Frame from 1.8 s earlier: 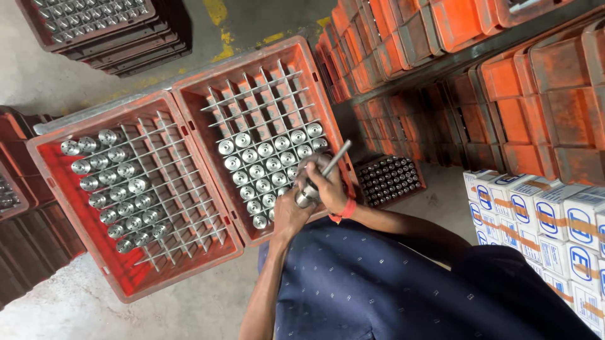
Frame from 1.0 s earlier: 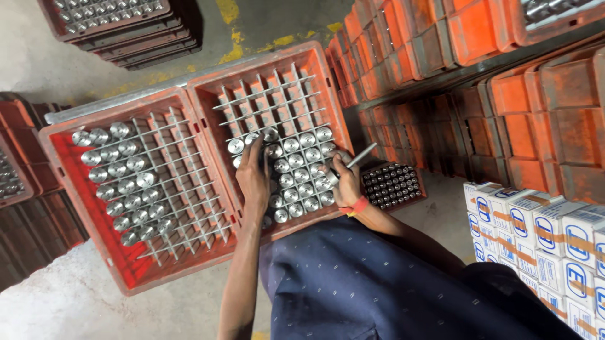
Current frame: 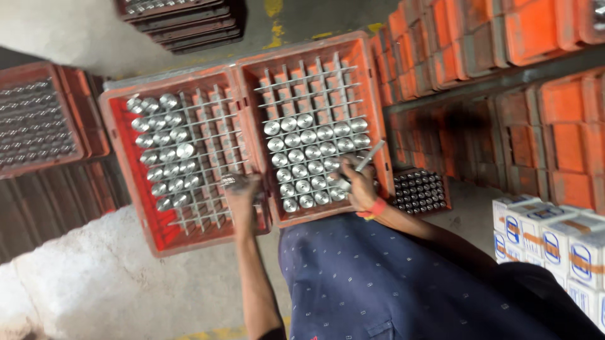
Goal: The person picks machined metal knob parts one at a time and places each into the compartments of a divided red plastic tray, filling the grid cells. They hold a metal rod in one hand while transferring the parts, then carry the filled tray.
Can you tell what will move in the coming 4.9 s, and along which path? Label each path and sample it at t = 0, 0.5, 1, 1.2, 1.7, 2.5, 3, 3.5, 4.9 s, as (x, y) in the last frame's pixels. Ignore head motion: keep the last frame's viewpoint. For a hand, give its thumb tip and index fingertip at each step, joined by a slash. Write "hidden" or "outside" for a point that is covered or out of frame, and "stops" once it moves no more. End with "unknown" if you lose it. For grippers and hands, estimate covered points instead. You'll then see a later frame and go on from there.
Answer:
metal gauge tool with rod handle: (360, 166) (355, 169) (396, 134) (383, 146) (387, 164) (350, 161) (358, 173) (401, 141) (361, 163)
machined metal knob: (232, 181) (330, 190) (323, 135) (323, 118) stops
machined metal knob: (181, 200) (181, 200) (181, 200) (181, 200) (181, 200) (310, 190) (334, 193) (333, 131) (340, 113)
machined metal knob: (164, 203) (164, 203) (164, 203) (164, 203) (164, 203) (164, 203) (164, 203) (164, 203) (266, 171)
left hand: (258, 178)/(253, 179) (336, 195)/(327, 177) (324, 152)/(313, 131) (311, 141)/(314, 122) (194, 204)/(171, 198) (317, 193)/(307, 182) (339, 203)/(333, 192) (333, 148)/(318, 129) (283, 169)/(283, 175)
right hand: (344, 163)/(340, 161) (337, 159)/(332, 163) (382, 121)/(375, 122) (368, 135)/(362, 136) (371, 155)/(366, 155) (331, 156)/(328, 156) (339, 166)/(333, 170) (386, 128)/(379, 128) (344, 161)/(340, 158)

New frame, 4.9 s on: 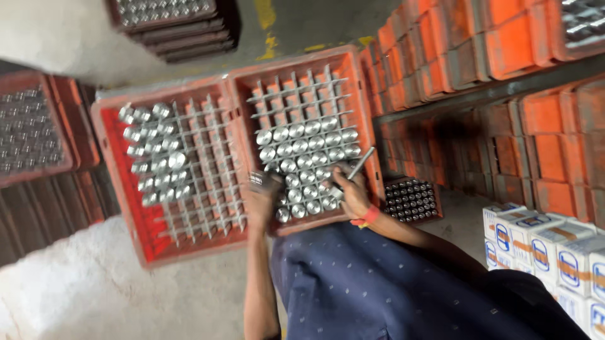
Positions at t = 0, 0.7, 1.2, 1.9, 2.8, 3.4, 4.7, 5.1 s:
metal gauge tool with rod handle: (354, 172) (373, 160) (389, 164) (380, 187) (327, 205) (388, 166) (341, 196) (330, 191)
machined metal knob: (259, 179) (332, 185) (345, 120) stops
machined metal knob: (182, 191) (182, 191) (182, 191) (182, 199) (309, 229) (263, 135) (259, 121) (259, 121)
machined metal knob: (166, 195) (166, 195) (166, 195) (166, 195) (166, 195) (166, 195) (164, 197) (243, 206)
left hand: (277, 178)/(276, 184) (342, 195)/(327, 179) (315, 150)/(314, 141) (194, 205)/(175, 200) (324, 231)/(317, 227) (265, 147)/(261, 128) (178, 197)/(157, 190) (272, 197)/(268, 194)
right hand: (337, 170)/(333, 167) (360, 149)/(354, 149) (374, 153)/(369, 151) (365, 179)/(359, 178) (310, 201)/(305, 207) (374, 155)/(368, 152) (330, 189)/(319, 207) (309, 189)/(300, 204)

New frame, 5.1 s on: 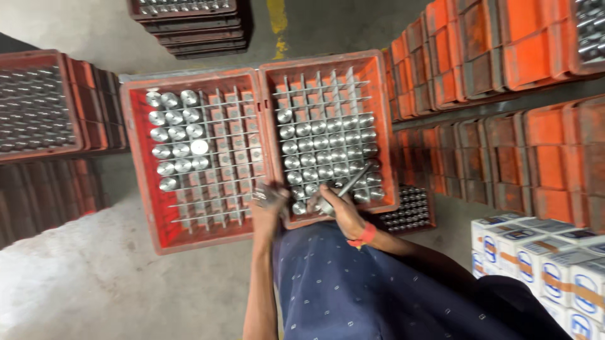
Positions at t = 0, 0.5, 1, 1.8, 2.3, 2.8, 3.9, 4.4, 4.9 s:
metal gauge tool with rod handle: (344, 189) (358, 185) (377, 165) (397, 182) (364, 189) (335, 185) (386, 177) (366, 171) (302, 96)
machined metal knob: (264, 195) (335, 209) (342, 186) (285, 96) (285, 96) (285, 96) (285, 96) (285, 96) (283, 83)
machined metal knob: (167, 184) (167, 184) (167, 184) (167, 184) (159, 199) (311, 214) (280, 98) stops
left hand: (286, 191)/(281, 189) (340, 217)/(330, 189) (344, 202)/(328, 182) (214, 167)/(201, 157) (171, 199)/(150, 196) (321, 215)/(309, 192) (270, 119)/(267, 106) (206, 158)/(185, 149) (215, 163)/(195, 147)
right hand: (324, 185)/(314, 200) (336, 182)/(327, 197) (360, 158)/(349, 165) (387, 170)/(374, 176) (349, 179)/(338, 190) (317, 182)/(310, 197) (370, 167)/(361, 172) (353, 162)/(344, 160) (301, 73)/(297, 73)

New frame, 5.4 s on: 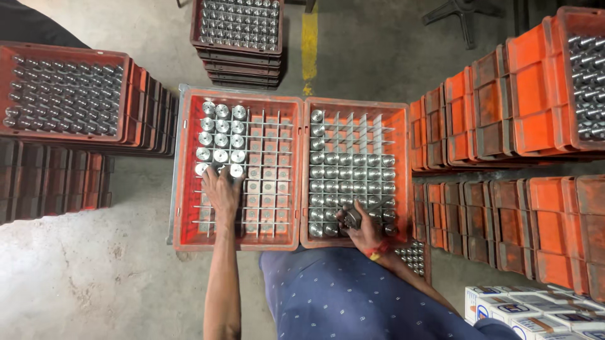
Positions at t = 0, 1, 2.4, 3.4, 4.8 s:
metal gauge tool with rod handle: (357, 216) (358, 220) (376, 225) (372, 212) (372, 229)
machined metal knob: (236, 171) (339, 236) (331, 147) stops
machined metal knob: (219, 169) (219, 169) (215, 180) (343, 228) (330, 133)
left hand: (244, 175)/(227, 162) (346, 246)/(336, 234) (215, 190)/(198, 179) (349, 237)/(337, 215) (136, 194)/(140, 196)
right hand: (357, 197)/(344, 206) (342, 214)/(333, 224) (362, 212)/(354, 217) (361, 199)/(350, 207) (359, 216)/(350, 218)

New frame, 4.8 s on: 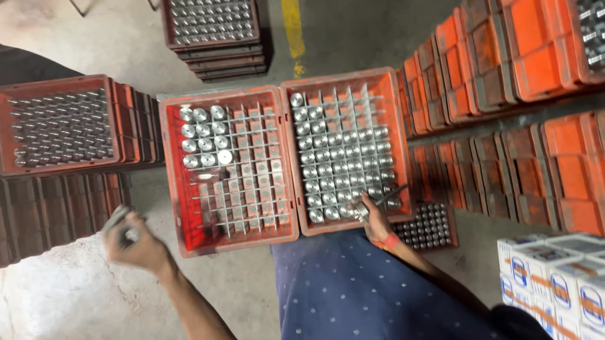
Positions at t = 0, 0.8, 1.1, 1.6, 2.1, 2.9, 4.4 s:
metal gauge tool with rod handle: (379, 202) (379, 204) (374, 203) (342, 215) (311, 235) (318, 226) (314, 240)
machined metal knob: (208, 176) (219, 178) (219, 187) (232, 221) (265, 222) (272, 227) (275, 229)
left hand: (133, 211)/(137, 212) (229, 189)/(213, 169) (220, 192)/(213, 176) (237, 226)/(230, 212) (278, 222)/(264, 215) (282, 233)/(275, 220) (290, 231)/(268, 219)
right hand: (364, 192)/(356, 195) (366, 198)/(359, 201) (360, 195)/(353, 204) (318, 216)/(314, 221) (286, 226)/(286, 216) (291, 221)/(292, 217) (293, 224)/(296, 222)

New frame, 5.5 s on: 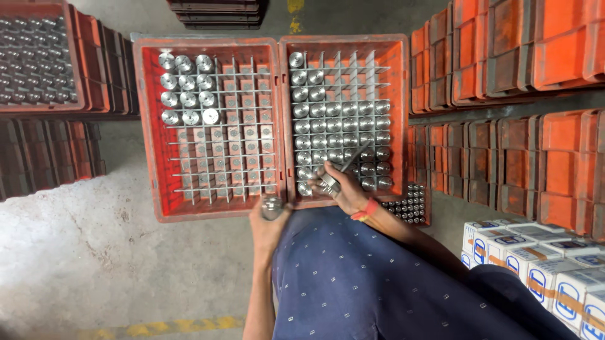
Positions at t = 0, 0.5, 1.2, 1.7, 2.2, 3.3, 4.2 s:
metal gauge tool with rod handle: (342, 170) (351, 175) (369, 169) (353, 171) (391, 151) (366, 177) (354, 170)
machined metal knob: (271, 205) (327, 192) (299, 169) (329, 185) (340, 161) (334, 93) (334, 93)
machined metal knob: (210, 116) (210, 116) (210, 116) (210, 116) (210, 116) (208, 118) (337, 191)
left hand: (289, 205)/(280, 204) (331, 200)/(322, 175) (314, 175)/(300, 173) (334, 191)/(323, 171) (346, 171)/(332, 150) (214, 125)/(194, 114) (341, 201)/(333, 186)
right hand: (327, 163)/(322, 173) (332, 165)/(330, 162) (351, 161)/(349, 157) (331, 161)/(330, 156) (374, 138)/(375, 133) (354, 168)/(342, 173) (343, 162)/(330, 166)

